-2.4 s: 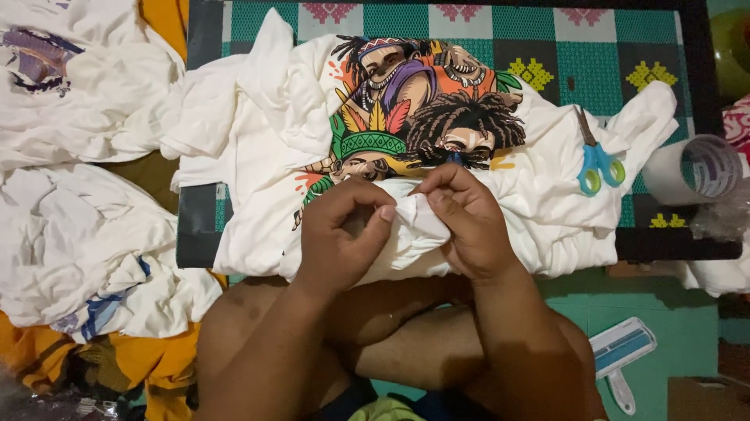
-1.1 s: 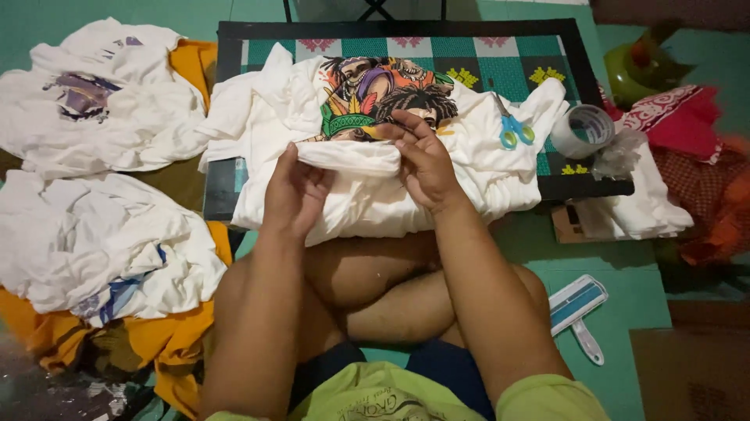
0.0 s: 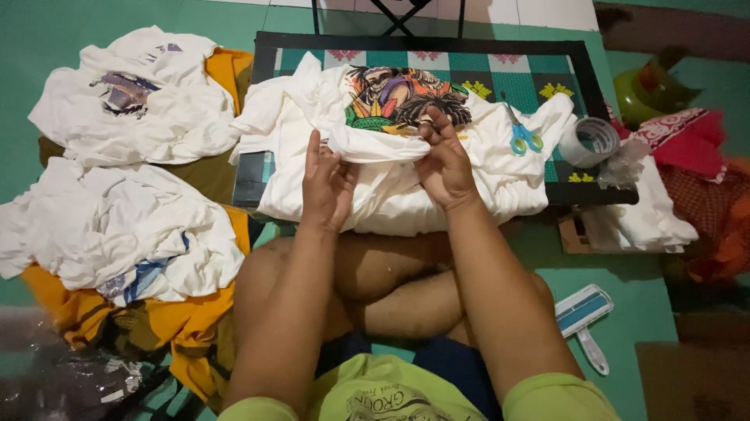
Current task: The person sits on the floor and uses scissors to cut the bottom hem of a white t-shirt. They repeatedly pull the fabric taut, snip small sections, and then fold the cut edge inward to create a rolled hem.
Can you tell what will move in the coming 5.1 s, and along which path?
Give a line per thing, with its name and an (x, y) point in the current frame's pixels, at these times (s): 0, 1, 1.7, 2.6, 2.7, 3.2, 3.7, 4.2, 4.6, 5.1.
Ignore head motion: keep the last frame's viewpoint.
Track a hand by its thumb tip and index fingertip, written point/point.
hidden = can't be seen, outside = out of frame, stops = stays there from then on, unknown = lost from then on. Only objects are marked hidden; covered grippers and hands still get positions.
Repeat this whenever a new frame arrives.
white t-shirt with colorful cartoon print: (381, 134) (385, 133) (386, 140) (379, 148) (375, 148) (383, 146) (392, 140) (373, 143) (371, 148) (369, 149)
left hand: (336, 156)/(316, 134) (331, 152)/(322, 131) (338, 154)/(354, 142) (249, 139)/(258, 127) (205, 142)/(213, 128) (450, 182)/(458, 152) (361, 119)/(363, 114) (311, 115)/(311, 110) (398, 178)/(397, 162) (412, 191)/(405, 185)
right hand: (424, 150)/(431, 111) (441, 139)/(439, 106) (435, 142)/(423, 118) (395, 162)/(381, 149) (414, 161)/(399, 148) (492, 150)/(510, 133) (517, 150)/(527, 136) (443, 190)/(442, 184) (461, 149)/(460, 148) (439, 174)/(430, 175)

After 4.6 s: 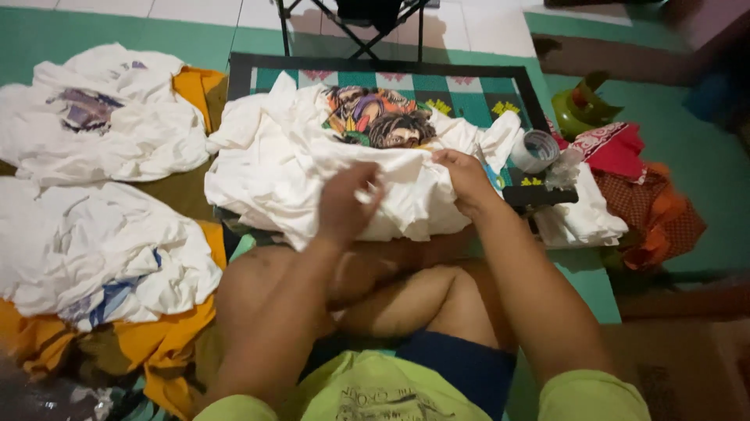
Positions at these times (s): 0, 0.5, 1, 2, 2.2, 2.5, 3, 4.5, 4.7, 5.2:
white t-shirt with colorful cartoon print: (352, 158) (353, 158) (359, 166) (363, 170) (362, 170) (364, 172) (362, 173) (356, 162) stops
left hand: (380, 184)/(380, 170) (393, 196)/(387, 191) (392, 237)/(387, 225) (395, 273)/(377, 255) (379, 261)/(377, 258) (359, 240)/(371, 244) (344, 239)/(351, 230) (304, 227)/(301, 231) (316, 246)/(298, 249) (256, 201)/(257, 211)
right hand: (434, 158)/(432, 157) (416, 180)/(408, 181) (397, 226)/(396, 217) (409, 244)/(408, 239) (397, 254)/(398, 249) (409, 245)/(404, 242) (440, 232)/(435, 205) (472, 137)/(524, 96) (431, 199)/(431, 200) (440, 221)/(444, 229)

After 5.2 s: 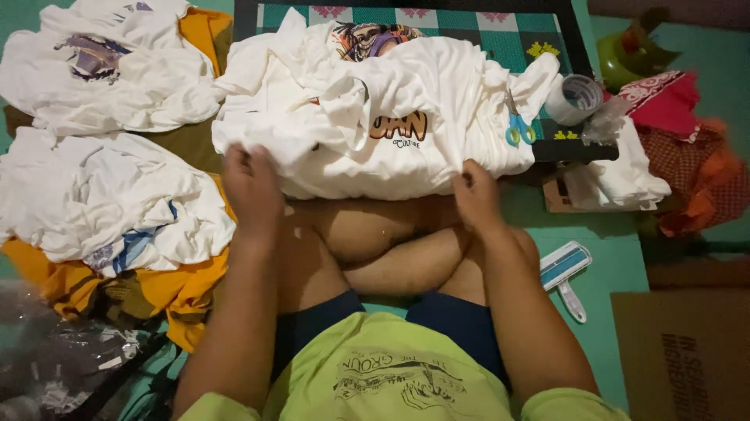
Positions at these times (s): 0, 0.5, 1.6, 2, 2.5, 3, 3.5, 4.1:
white t-shirt with colorful cartoon print: (363, 105) (367, 100) (346, 110) (347, 107) (352, 110) (349, 110) stops
left hand: (257, 149)/(258, 160) (193, 2)/outside (208, 127)/(217, 139) (211, 123)/(211, 134) (301, 155)/(291, 132) (416, 209)/(416, 191) (412, 220)/(412, 219) (405, 230)/(404, 226)
right hand: (455, 175)/(459, 184) (500, 50)/(508, 22) (458, 159)/(464, 163) (451, 148)/(472, 129) (465, 154)/(478, 139) (440, 174)/(450, 161) (437, 182)/(446, 167) (403, 221)/(407, 203)

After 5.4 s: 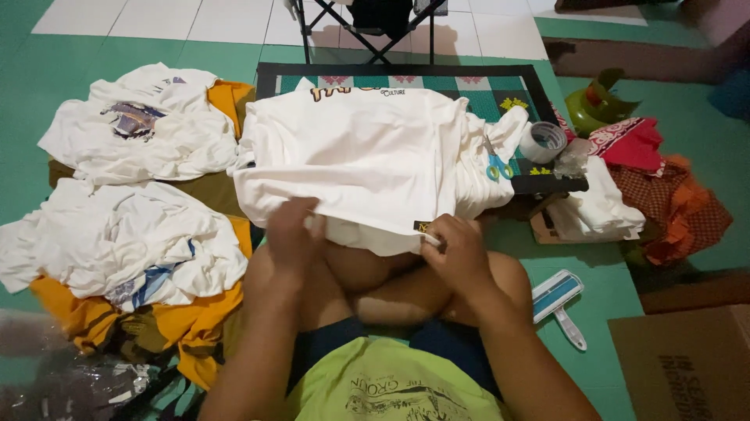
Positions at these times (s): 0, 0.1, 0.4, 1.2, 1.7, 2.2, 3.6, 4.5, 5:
white t-shirt with colorful cartoon print: (354, 161) (352, 162) (356, 164) (362, 161) (357, 164) (358, 165) (362, 169) stops
left hand: (320, 213)/(317, 201) (290, 206)/(290, 200) (291, 202)/(289, 203) (233, 221)/(240, 219) (189, 213)/(206, 204) (184, 209)/(199, 195) (251, 222)/(253, 201) (273, 234)/(267, 199) (249, 234)/(240, 209)
right hand: (421, 245)/(431, 241) (436, 241)/(442, 238) (457, 217)/(461, 210) (498, 196)/(500, 192) (526, 179)/(523, 160) (509, 189)/(526, 145) (497, 197)/(500, 168) (475, 211)/(483, 173) (488, 207)/(489, 173)

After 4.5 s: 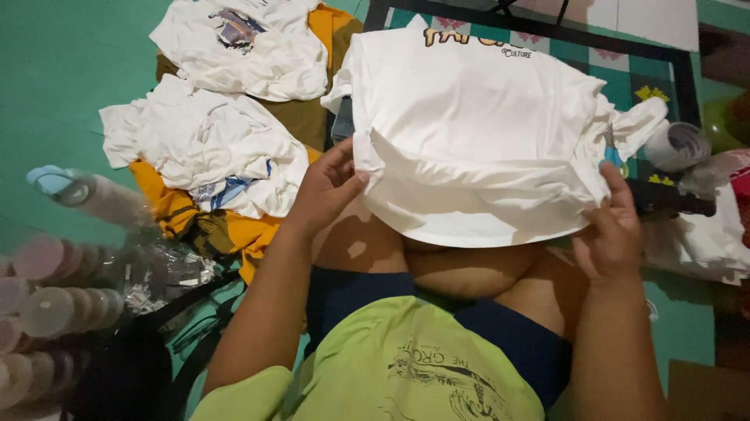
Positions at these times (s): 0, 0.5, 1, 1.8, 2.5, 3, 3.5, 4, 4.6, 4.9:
white t-shirt with colorful cartoon print: (471, 134) (462, 131) (461, 133) (465, 126) (459, 125) (460, 123) (454, 123) (454, 126) (455, 125) (459, 121)
left hand: (368, 174)/(368, 137) (337, 168)/(332, 141) (343, 175)/(323, 148) (513, 204)/(511, 206) (495, 200)/(488, 193) (471, 214)/(470, 202) (467, 226)/(463, 232) (477, 230)/(482, 222) (468, 220)/(471, 219) (467, 209)/(471, 208)
right hand: (582, 206)/(606, 166) (598, 204)/(612, 168) (591, 205)/(605, 169) (527, 210)/(532, 174) (515, 208)/(514, 173) (507, 205)/(500, 177) (489, 222)/(482, 221) (511, 213)/(509, 203) (604, 180)/(599, 172) (611, 170)/(619, 167)

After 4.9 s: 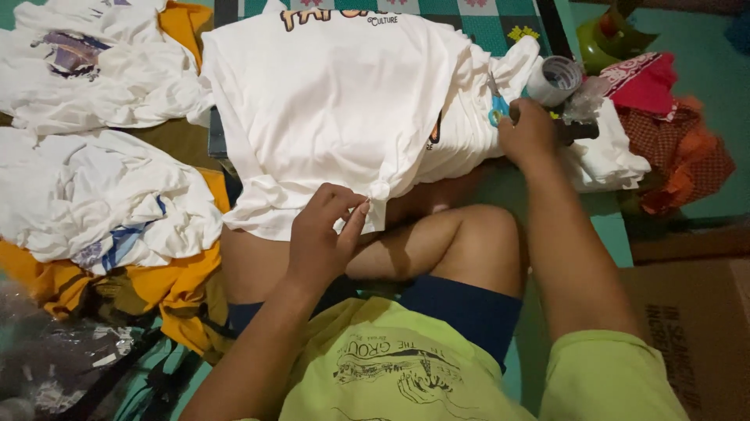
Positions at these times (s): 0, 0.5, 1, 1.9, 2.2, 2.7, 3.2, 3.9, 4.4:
blue-handled scissors: (498, 102) (503, 121) (517, 130) (430, 251) (409, 235) (409, 224) (452, 186) (493, 100) (494, 102)
left hand: (362, 206)/(366, 203) (337, 196)/(342, 195) (344, 190)/(351, 188) (365, 189)/(370, 192) (377, 197)/(379, 201) (384, 204)/(386, 210) (350, 189)/(355, 200) (384, 246)/(387, 237) (260, 218)/(243, 202)
right hand: (503, 119)/(510, 113) (506, 131)/(522, 118) (528, 148)/(533, 128) (434, 283)/(420, 247) (419, 258)/(402, 242) (415, 245)/(402, 224) (433, 201)/(442, 181) (492, 115)/(503, 96) (380, 216)/(374, 196)

